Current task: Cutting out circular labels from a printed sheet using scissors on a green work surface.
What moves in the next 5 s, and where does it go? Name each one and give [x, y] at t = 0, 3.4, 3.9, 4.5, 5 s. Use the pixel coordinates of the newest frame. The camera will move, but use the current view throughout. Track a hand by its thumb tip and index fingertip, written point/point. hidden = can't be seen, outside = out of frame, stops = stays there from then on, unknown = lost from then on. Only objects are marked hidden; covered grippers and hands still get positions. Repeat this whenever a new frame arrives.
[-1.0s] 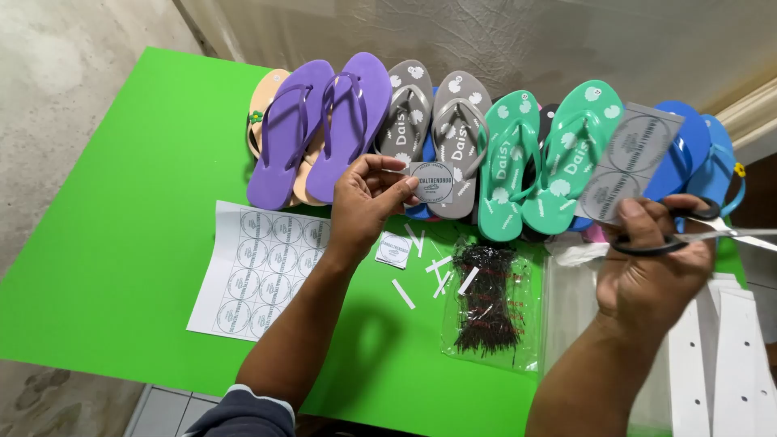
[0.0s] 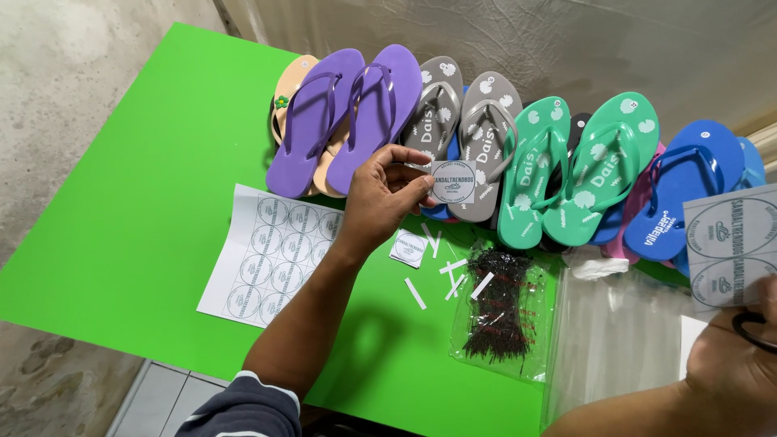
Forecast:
black-handled scissors: [755, 330] hidden [703, 286] [502, 248] [516, 273]
single square logo label: [453, 182] [416, 246] [411, 242] stops
printed logo label strip: [733, 249] hidden [624, 217] [443, 245] [452, 255]
left hand: [433, 178]/[427, 166] [426, 258]/[412, 214] [436, 245]/[424, 221] [431, 239]/[425, 247] [452, 259]/[446, 260]

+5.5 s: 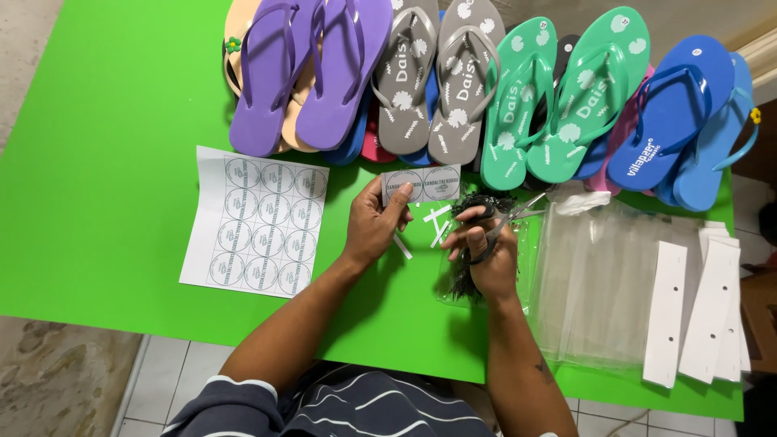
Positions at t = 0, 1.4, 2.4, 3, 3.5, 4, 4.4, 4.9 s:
black-handled scissors: [490, 231] [437, 245] stops
printed logo label strip: [421, 185] [436, 194] [436, 196] [435, 194] [434, 192] [433, 192] [432, 191] [436, 200]
left hand: [408, 185]/[408, 193] [424, 190]/[421, 194] [426, 192]/[422, 197] [424, 191]/[420, 195] [424, 190]/[419, 194] [423, 190]/[418, 192] [423, 187]/[420, 188] [429, 193]/[425, 197]
right hand: [476, 226]/[459, 219] [423, 245]/[422, 277] stops

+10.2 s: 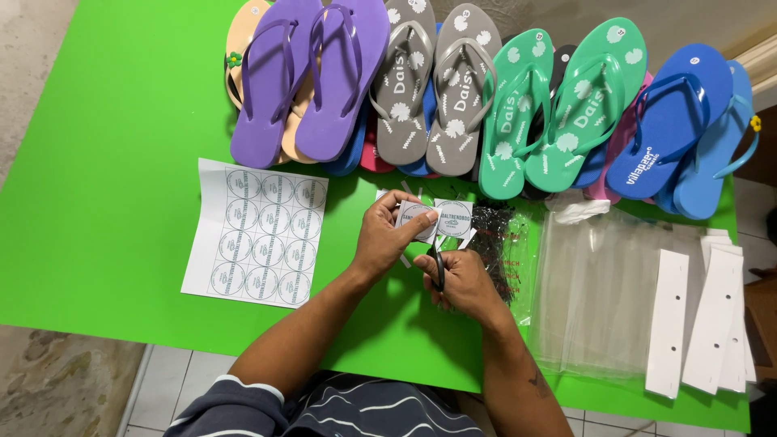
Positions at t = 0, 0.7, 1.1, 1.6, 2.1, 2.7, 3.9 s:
black-handled scissors: [437, 255] [451, 245] [454, 245] [453, 246] [477, 236] [473, 240] [571, 210]
printed logo label strip: [418, 222] [363, 192] [370, 199] [371, 213] [416, 228] [445, 223] [478, 164]
single square logo label: [454, 217] [394, 194] [392, 204] [392, 204] [392, 204] [392, 204] hidden
left hand: [435, 215]/[424, 205] [377, 194]/[374, 178] [379, 206]/[378, 193] [375, 205]/[375, 193] [427, 223]/[420, 199] [437, 219]/[431, 215] [473, 178]/[466, 170]
right hand: [413, 257]/[428, 291] [430, 250]/[429, 279] [432, 249]/[430, 276] [432, 249]/[429, 275] [435, 243]/[451, 220] [432, 243]/[457, 220] [513, 198]/[541, 177]

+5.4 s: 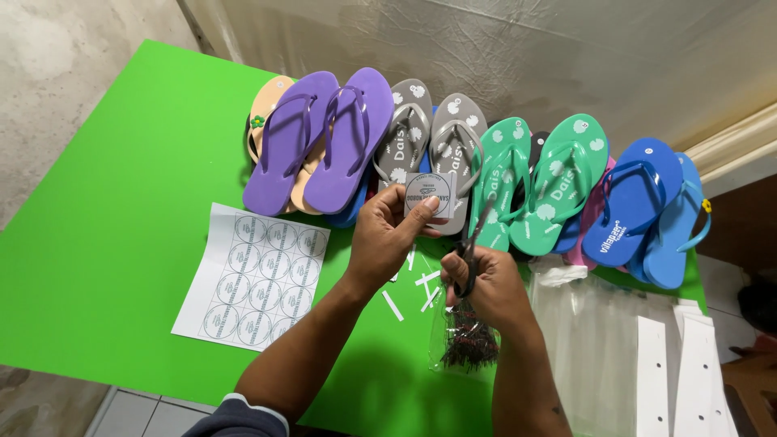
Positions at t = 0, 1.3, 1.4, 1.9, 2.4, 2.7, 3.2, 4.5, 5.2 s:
black-handled scissors: [470, 252] [452, 260] stops
right hand: [443, 257]/[443, 280] [437, 255]/[424, 290] [439, 255]/[426, 291] [438, 254]/[428, 293] [433, 254]/[427, 295] [430, 254]/[430, 295] stops

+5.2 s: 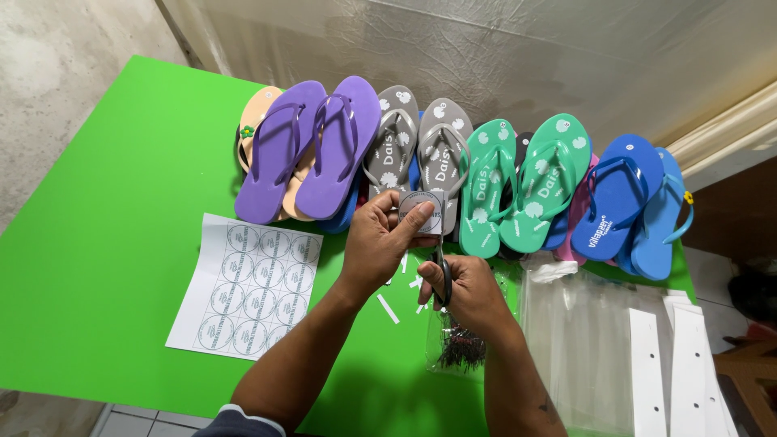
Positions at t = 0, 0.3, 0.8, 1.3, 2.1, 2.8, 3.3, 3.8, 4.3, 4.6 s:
black-handled scissors: [441, 259] [441, 258] [440, 258] [438, 259] [442, 258] [441, 258] [441, 257] [441, 256] [443, 254] [485, 258]
printed logo label strip: [420, 212] [420, 211] [419, 211] [415, 212] [420, 219] [419, 219] [418, 222] [419, 223] [418, 222] [428, 234]
left hand: [424, 207]/[421, 212] [425, 207]/[421, 212] [426, 205]/[422, 209] [425, 200]/[421, 205] [432, 206]/[428, 210] [432, 205]/[428, 209] [432, 209]/[430, 211] [434, 212]/[433, 210] [442, 210]/[440, 209] [453, 222]/[450, 222]
right hand: [419, 260]/[424, 296] [419, 261]/[426, 297] [417, 261]/[428, 297] [415, 261]/[426, 298] [419, 260]/[425, 295] [418, 259]/[427, 296] [418, 259]/[425, 295] [417, 257]/[424, 295] [417, 258]/[428, 299] [466, 259]/[469, 294]

